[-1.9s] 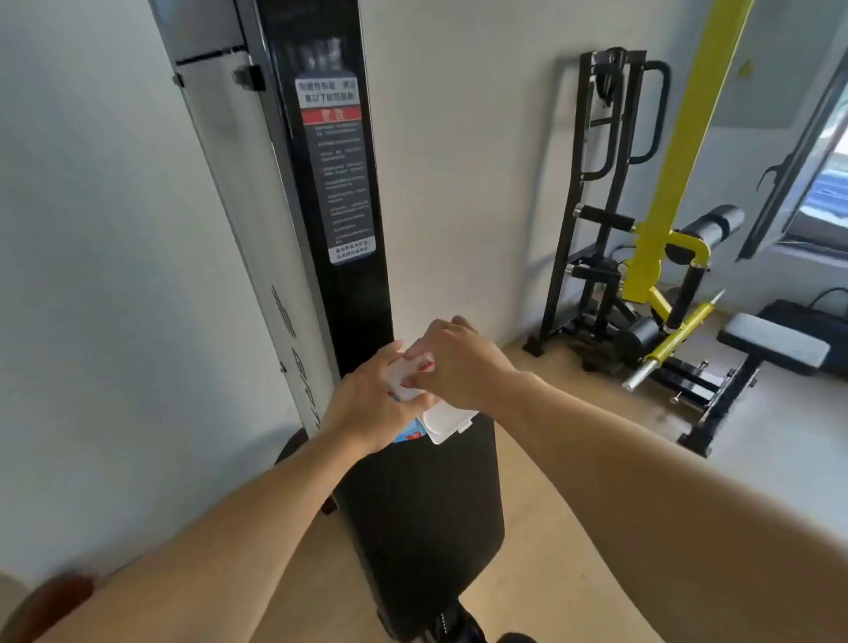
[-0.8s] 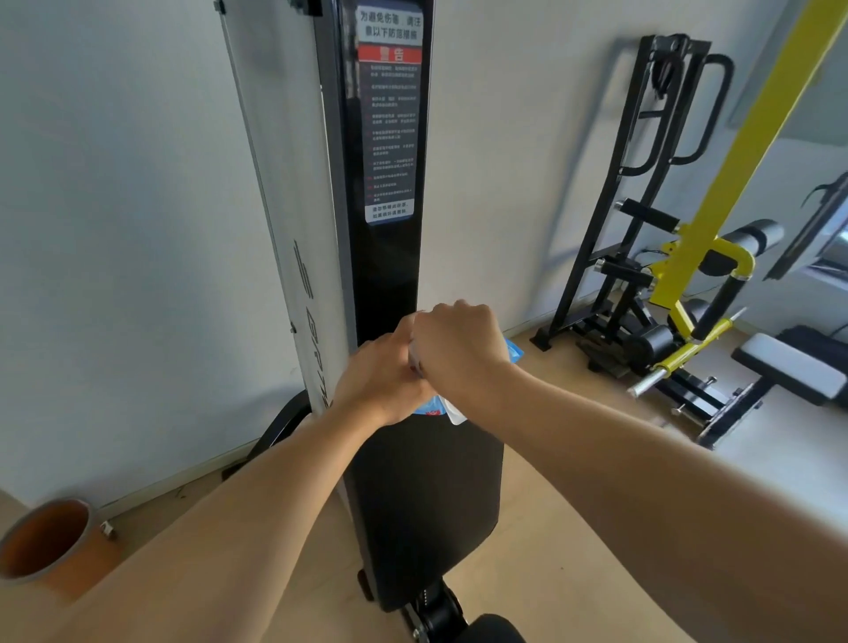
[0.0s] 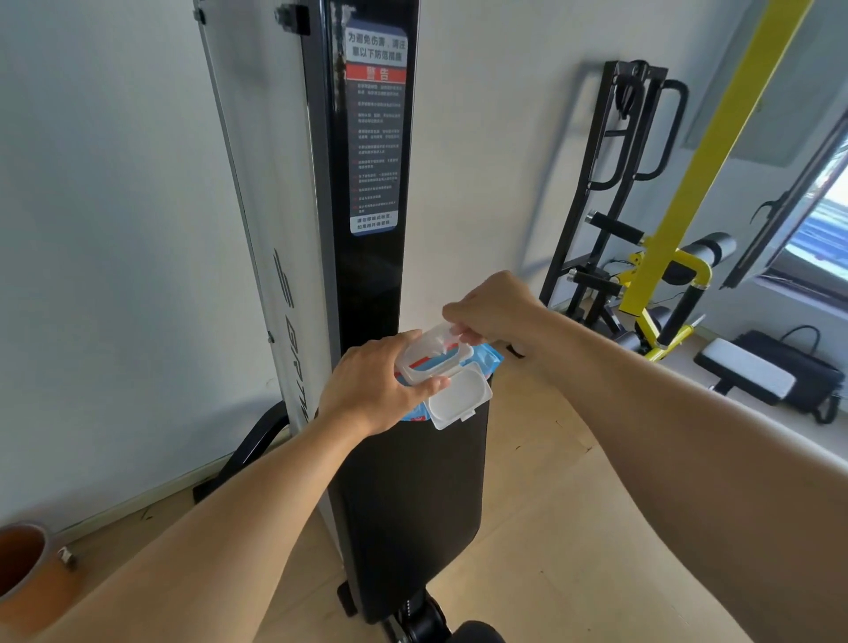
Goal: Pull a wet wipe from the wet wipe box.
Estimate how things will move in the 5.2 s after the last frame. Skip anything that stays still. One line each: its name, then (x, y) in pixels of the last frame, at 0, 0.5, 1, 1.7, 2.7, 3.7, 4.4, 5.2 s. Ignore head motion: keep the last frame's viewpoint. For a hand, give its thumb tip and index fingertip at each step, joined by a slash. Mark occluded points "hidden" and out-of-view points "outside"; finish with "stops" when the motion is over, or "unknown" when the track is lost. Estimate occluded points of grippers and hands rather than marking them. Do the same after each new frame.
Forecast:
white wet wipe: (441, 338) (440, 340) (453, 333) (438, 339) (436, 317) (522, 297) (498, 384) (432, 400)
left hand: (445, 373)/(423, 333) (444, 374)/(433, 337) (443, 372)/(431, 339) (443, 373)/(431, 340) (444, 381)/(432, 322) (442, 382)/(434, 339) (451, 386)/(442, 341) (449, 381)/(406, 293)
right hand: (452, 310)/(460, 326) (451, 332)/(436, 321) (457, 329)/(455, 317) (441, 342)/(441, 339) (435, 268)/(436, 281) (521, 221)/(508, 217) (448, 315)/(448, 321) (416, 365)/(409, 350)

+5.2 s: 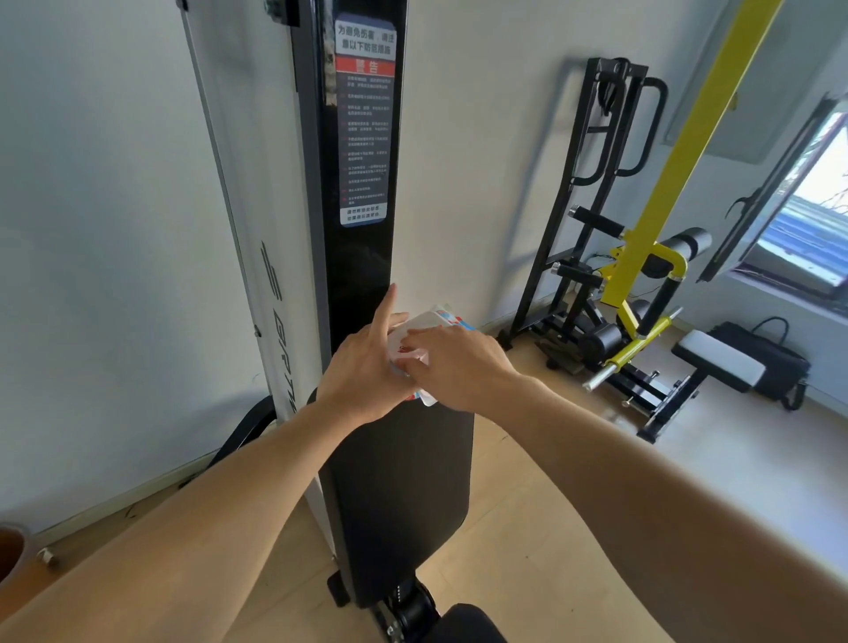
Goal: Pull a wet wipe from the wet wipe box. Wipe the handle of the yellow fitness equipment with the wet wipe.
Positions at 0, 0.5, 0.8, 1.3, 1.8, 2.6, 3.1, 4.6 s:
white wet wipe: (423, 387) (549, 374) (670, 419) (823, 476) (749, 407) (704, 303) (680, 294) (661, 301)
left hand: (438, 368)/(396, 283) (575, 375)/(540, 361) (663, 406)/(664, 416) (790, 456)/(787, 462) (719, 382)/(721, 391) (683, 289)/(674, 289) (681, 267)/(676, 273) (684, 276)/(675, 273)
right hand: (407, 353)/(400, 339) (552, 364)/(546, 352) (686, 388)/(670, 389) outside/(839, 473) (764, 422)/(753, 407) (721, 286)/(717, 295) (678, 293)/(679, 280) (657, 299)/(656, 295)

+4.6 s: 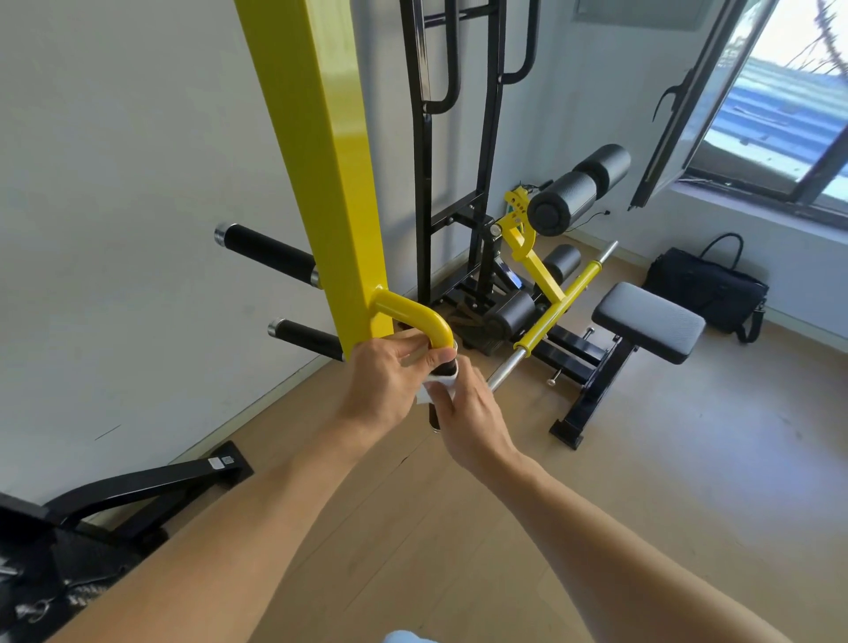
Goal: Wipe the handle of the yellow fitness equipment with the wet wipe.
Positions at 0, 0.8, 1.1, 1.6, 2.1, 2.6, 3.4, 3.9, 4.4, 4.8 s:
white wet wipe: (437, 384) (442, 365) (441, 367) (440, 373) (439, 385) (439, 376) (443, 385) (442, 397) (440, 365) (441, 384)
left hand: (450, 349)/(444, 336) (427, 356)/(427, 305) (424, 356)/(430, 305) (420, 364)/(428, 310) (420, 361)/(428, 306) (422, 360)/(430, 305) (426, 364)/(431, 301) (430, 369)/(432, 298) stops
right hand: (429, 382)/(432, 370) (437, 360)/(440, 332) (434, 365)/(440, 344) (441, 366)/(458, 330) (438, 382)/(457, 358) (432, 364)/(449, 342) (437, 373)/(446, 363) (438, 383)/(448, 377) (438, 350)/(448, 340) (438, 370)/(450, 349)

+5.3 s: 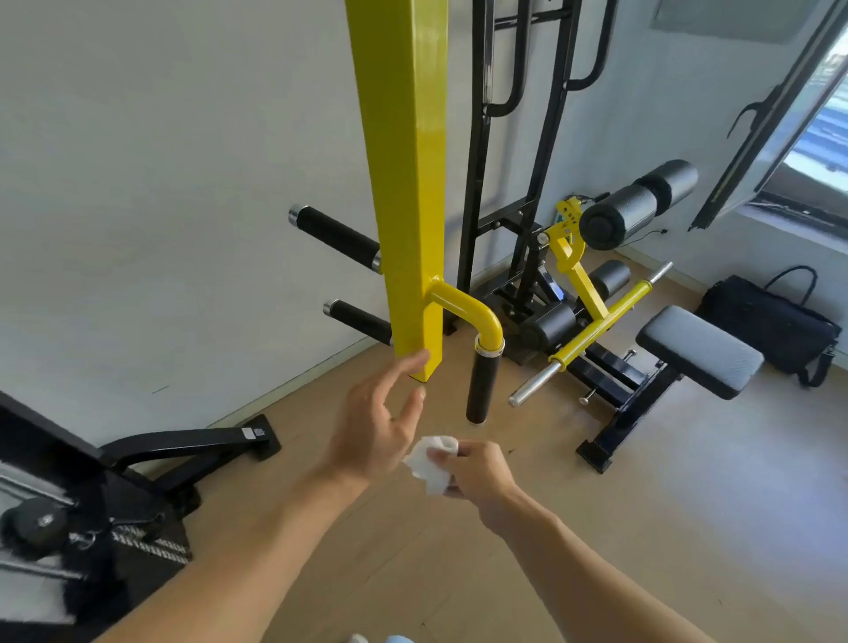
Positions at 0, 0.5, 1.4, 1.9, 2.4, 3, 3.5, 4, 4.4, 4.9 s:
white wet wipe: (432, 461) (332, 375) (351, 324) (337, 321) (333, 321) (350, 330) (331, 325) (343, 327) (338, 323) (348, 333)
left hand: (425, 384)/(424, 348) (311, 347)/(325, 354) (331, 307)/(337, 297) (328, 304)/(339, 296) (320, 303)/(343, 296) (317, 302)/(340, 300) (311, 294)/(340, 298) (332, 337)/(343, 298) (322, 327)/(343, 298) (306, 310)/(343, 302)
right hand: (434, 449)/(435, 458) (350, 361)/(338, 367) (361, 322)/(373, 325) (348, 322)/(359, 303) (331, 317)/(347, 296) (357, 325)/(363, 306) (339, 326)/(340, 319) (339, 328)/(349, 311) (340, 330)/(351, 319) (351, 328)/(364, 325)

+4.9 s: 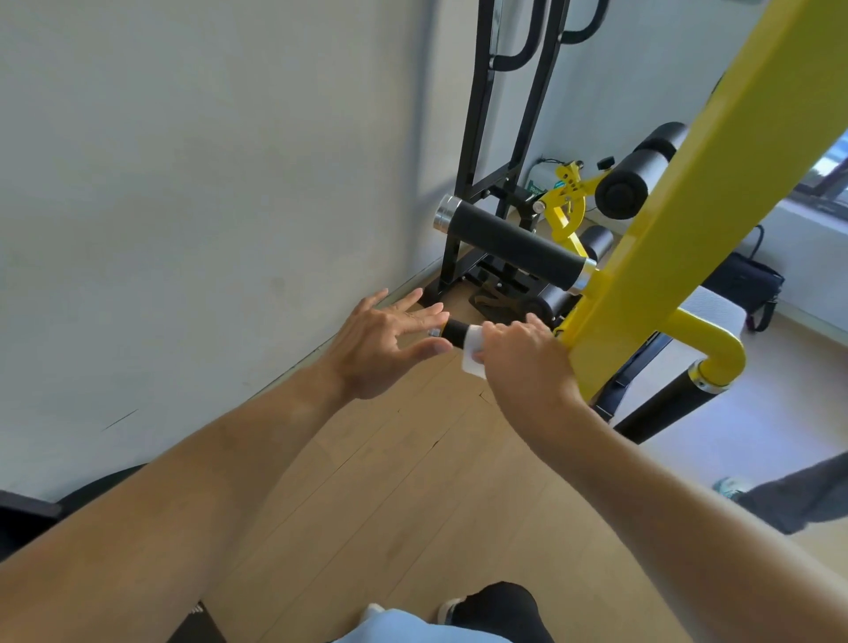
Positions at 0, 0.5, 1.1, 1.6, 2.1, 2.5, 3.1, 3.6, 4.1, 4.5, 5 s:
white wet wipe: (473, 351) (505, 341) (460, 280) (483, 214) (451, 222) (476, 215) (527, 241) (526, 236) (478, 227) (487, 231) (488, 221)
left hand: (445, 333)/(448, 310) (444, 316)/(449, 308) (457, 234)/(452, 243) (464, 198)/(462, 201) (437, 210)/(448, 185) (443, 198)/(455, 188) (434, 188)/(456, 186) (424, 182)/(449, 179) (453, 195)/(456, 187) (479, 229)/(451, 185) (478, 233)/(456, 190)
right hand: (480, 345)/(490, 339) (507, 362)/(520, 353) (489, 252)/(465, 256) (480, 256)/(470, 216) (469, 239)/(482, 200) (495, 235)/(504, 203) (554, 264)/(575, 248) (548, 257)/(564, 255) (450, 242)/(495, 223) (503, 228)/(490, 209) (520, 184)/(510, 151)

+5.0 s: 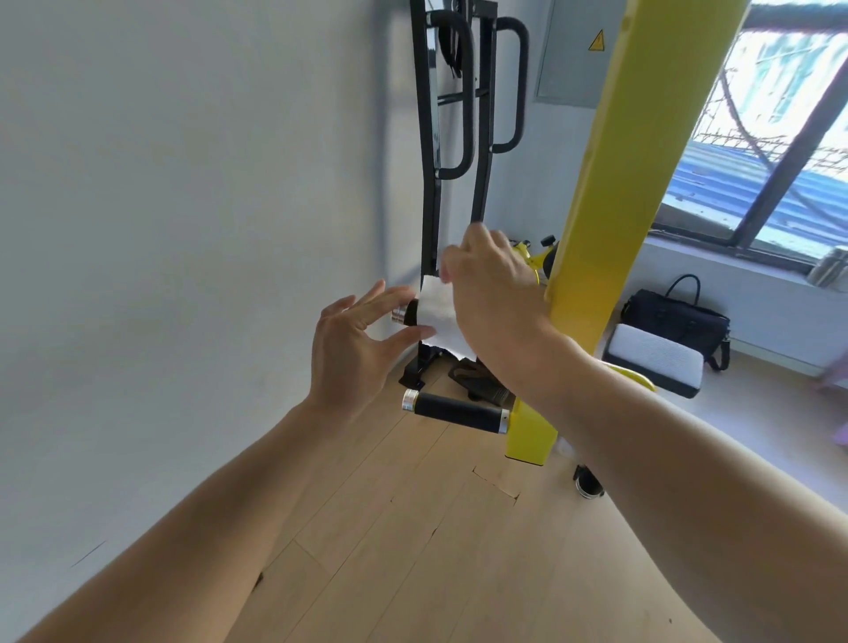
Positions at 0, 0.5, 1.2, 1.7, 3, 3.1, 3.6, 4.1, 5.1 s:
white wet wipe: (441, 316) (417, 323) (454, 332) (415, 330) (424, 330) (423, 331) (421, 335) (419, 330) outside
left hand: (433, 327)/(412, 293) (389, 305)/(409, 291) (378, 297)/(408, 289) (374, 297)/(409, 293) (385, 307)/(415, 296) (380, 306)/(410, 294) (378, 303)/(413, 292) (382, 327)/(400, 298) outside
right hand: (461, 285)/(450, 261) (423, 324)/(423, 313) (465, 330)/(476, 321) (410, 320)/(439, 318) (404, 323)/(441, 229) (421, 317)/(439, 228) (423, 325)/(428, 228) (460, 335)/(431, 301) outside

